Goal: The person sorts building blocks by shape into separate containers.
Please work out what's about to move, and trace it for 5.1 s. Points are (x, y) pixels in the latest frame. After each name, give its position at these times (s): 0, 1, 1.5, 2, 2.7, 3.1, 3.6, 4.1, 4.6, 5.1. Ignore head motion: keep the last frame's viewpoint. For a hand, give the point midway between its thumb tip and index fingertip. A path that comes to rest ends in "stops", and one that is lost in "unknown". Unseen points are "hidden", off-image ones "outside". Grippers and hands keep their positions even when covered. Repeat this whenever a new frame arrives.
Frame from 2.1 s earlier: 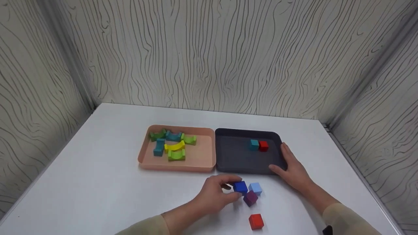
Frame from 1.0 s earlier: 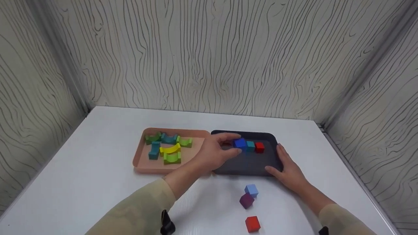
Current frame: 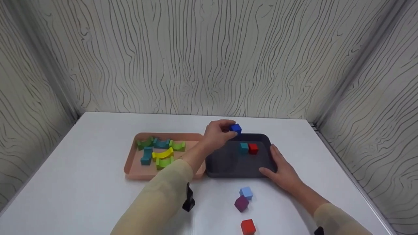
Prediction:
dark blue cube: (236, 129) (235, 138) (233, 141) (234, 144) stops
left hand: (241, 133) (239, 142) (238, 146) (239, 148) (240, 146) (243, 138) (242, 145) (242, 168) (251, 207) (254, 224)

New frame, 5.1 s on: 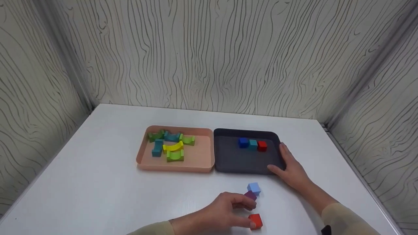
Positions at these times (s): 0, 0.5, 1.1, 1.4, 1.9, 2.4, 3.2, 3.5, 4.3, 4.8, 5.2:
orange-red cube: (255, 221) (255, 221) (255, 222) (255, 221) (255, 221) (255, 220) (255, 220) (255, 220) (254, 220) (251, 202) (243, 164)
left hand: (261, 218) (262, 222) (262, 225) (262, 225) (262, 225) (262, 225) (262, 224) (261, 224) (261, 222) (258, 204) (249, 167)

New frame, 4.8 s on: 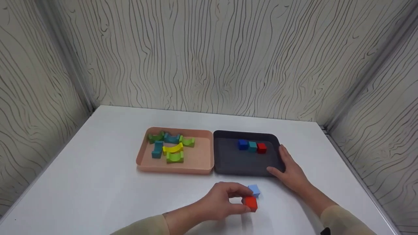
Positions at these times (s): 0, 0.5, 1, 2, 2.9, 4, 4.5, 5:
orange-red cube: (250, 204) (243, 166) (237, 141) (233, 136) (233, 140) stops
left hand: (257, 205) (248, 169) (242, 144) (237, 139) (237, 144) (242, 137) (245, 147) (249, 167)

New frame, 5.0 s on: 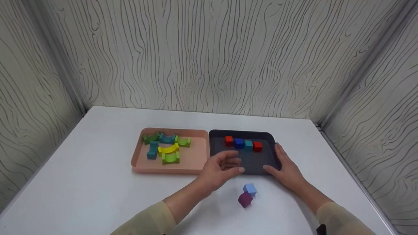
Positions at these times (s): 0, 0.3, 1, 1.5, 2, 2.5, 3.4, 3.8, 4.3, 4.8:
purple cube: (245, 200) (245, 200) (245, 200) (246, 198) (245, 198) (245, 199) (243, 196) (243, 195) (243, 193) (246, 173)
left hand: (246, 166) (249, 179) (253, 199) (253, 201) (254, 203) (253, 203) (250, 201) (249, 200) (249, 196) (252, 176)

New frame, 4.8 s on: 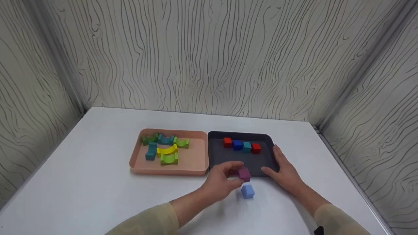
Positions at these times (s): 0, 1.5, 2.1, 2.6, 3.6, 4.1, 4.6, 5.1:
purple cube: (244, 174) (251, 144) (250, 148) (254, 152) (254, 157) stops
left hand: (250, 178) (256, 148) (254, 152) (259, 156) (259, 161) (259, 163) (260, 157) (261, 150)

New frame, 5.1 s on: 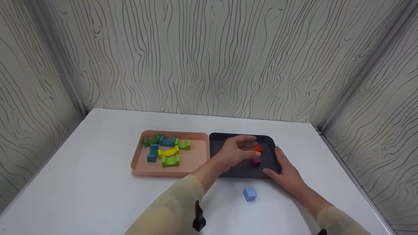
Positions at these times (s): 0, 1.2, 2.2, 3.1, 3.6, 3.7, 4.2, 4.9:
light blue cube: (250, 194) (250, 194) (250, 193) (251, 193) (250, 193) (250, 193) (251, 192) (255, 169)
left hand: (263, 152) (256, 184) (258, 194) (257, 197) (257, 196) (257, 196) (258, 194) (262, 171)

